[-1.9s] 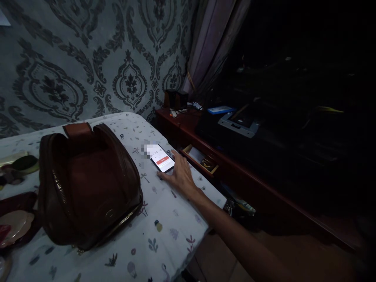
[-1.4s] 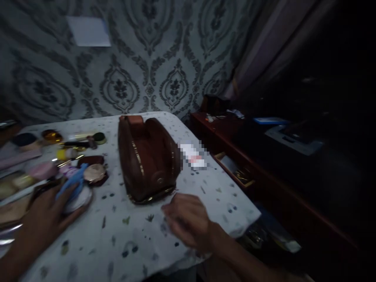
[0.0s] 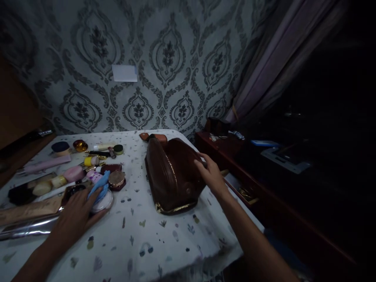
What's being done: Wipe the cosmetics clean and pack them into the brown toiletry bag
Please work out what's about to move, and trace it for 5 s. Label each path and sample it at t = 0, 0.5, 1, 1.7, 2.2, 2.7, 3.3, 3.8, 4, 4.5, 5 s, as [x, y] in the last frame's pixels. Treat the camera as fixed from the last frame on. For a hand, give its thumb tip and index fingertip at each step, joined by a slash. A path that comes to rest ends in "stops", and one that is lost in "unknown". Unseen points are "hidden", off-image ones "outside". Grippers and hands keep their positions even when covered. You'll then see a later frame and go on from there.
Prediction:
blue cleaning cloth: [100, 186] [101, 185] [101, 183] [87, 187] [83, 191] [98, 188] [69, 178] [119, 173] [116, 173] stops
round white compact: [103, 201] [103, 201] [103, 201] [103, 201] [103, 201] [96, 192] [89, 181] [84, 186] stops
left hand: [103, 207]/[101, 188] [104, 206]/[103, 187] [103, 206]/[103, 187] [87, 196]/[86, 184] [73, 206]/[82, 195] [100, 202]/[101, 190] [68, 179]/[70, 178] [118, 185]/[122, 174] [115, 186]/[119, 174] [119, 179]/[118, 171] [118, 169]/[116, 172]

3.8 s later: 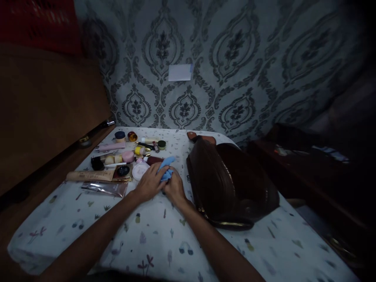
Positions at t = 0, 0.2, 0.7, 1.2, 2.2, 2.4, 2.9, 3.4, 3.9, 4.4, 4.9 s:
blue cleaning cloth: [167, 168] [163, 167] [163, 164] [165, 165] [169, 168] [168, 169] [164, 172] [159, 169] [95, 176] [105, 176] [102, 174]
shiny silver tube: [106, 188] [106, 188] [106, 188] [106, 188] [106, 188] [106, 188] [106, 188] [106, 188] [106, 188] [118, 195] [117, 195]
left hand: [166, 178]/[169, 169] [162, 179]/[166, 168] [166, 173]/[164, 166] [168, 163]/[164, 166] [170, 178]/[169, 166] [170, 177]/[165, 165] [171, 177]/[156, 173] [160, 170]/[156, 172] [85, 186]/[96, 172] [98, 184]/[110, 170] unknown
right hand: [163, 179]/[162, 170] [161, 180]/[159, 171] [160, 182]/[166, 163] [160, 180]/[172, 158] [165, 180]/[164, 177] [165, 180]/[165, 177] [163, 180]/[165, 172] [162, 180]/[168, 168] [162, 180]/[168, 168] [162, 180]/[168, 168] [162, 180]/[167, 165]

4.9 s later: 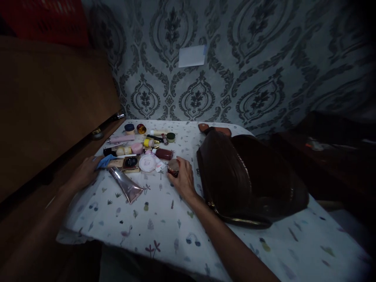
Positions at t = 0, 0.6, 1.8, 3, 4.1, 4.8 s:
blue cleaning cloth: [113, 164] [110, 162] hidden [171, 165] [166, 166] [168, 167]
right hand: [170, 172]/[175, 158] [127, 205]/[127, 201] [171, 168]/[177, 153] [169, 176]/[173, 167] [167, 173]/[174, 170] [183, 161]/[177, 161]

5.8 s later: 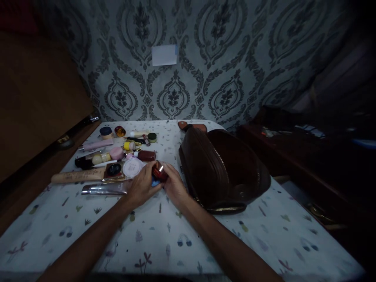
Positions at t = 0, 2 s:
blue cleaning cloth: [156, 183] [146, 185]
left hand: [161, 182]/[157, 162] [132, 140]/[134, 135]

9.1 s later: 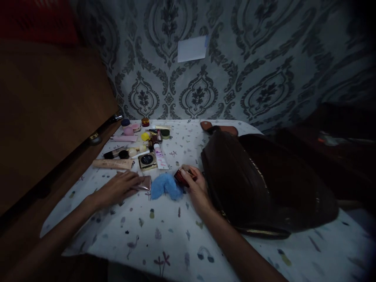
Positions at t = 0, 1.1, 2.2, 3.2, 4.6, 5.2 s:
blue cleaning cloth: [166, 187] [154, 189] [126, 192] [135, 191] [174, 176] [170, 176]
red jar with gold lid: [183, 177] [185, 176] [177, 171] [182, 174] stops
shiny silver tube: [140, 183] [131, 172] stops
left hand: [137, 186]/[146, 176] [143, 190]/[154, 189] [169, 156]/[176, 162] [129, 198]/[132, 187] [174, 169]/[170, 167] [172, 172]/[169, 166]
right hand: [183, 169]/[184, 166] [184, 171]/[186, 168] [176, 177]/[180, 162] [188, 168]/[184, 168] [188, 172]/[185, 167] [175, 179]/[183, 172]

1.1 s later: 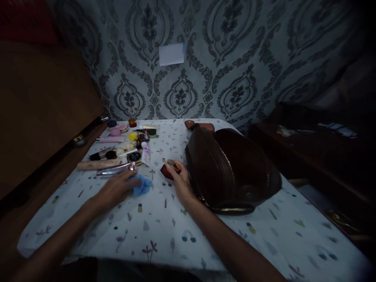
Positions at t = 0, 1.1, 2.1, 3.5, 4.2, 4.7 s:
blue cleaning cloth: [141, 185] [112, 189] [122, 189] [157, 169] [154, 169] hidden
red jar with gold lid: [169, 170] [162, 166] [166, 167] [168, 168] stops
left hand: [130, 187]/[141, 185] [154, 152]/[161, 158] [116, 196]/[120, 186] [159, 163]/[155, 163] [157, 166]/[154, 162] unknown
right hand: [168, 165]/[170, 162] [160, 170]/[165, 157] [171, 161]/[168, 163] [170, 165]/[169, 161] [159, 172]/[167, 166] [160, 172]/[170, 162]

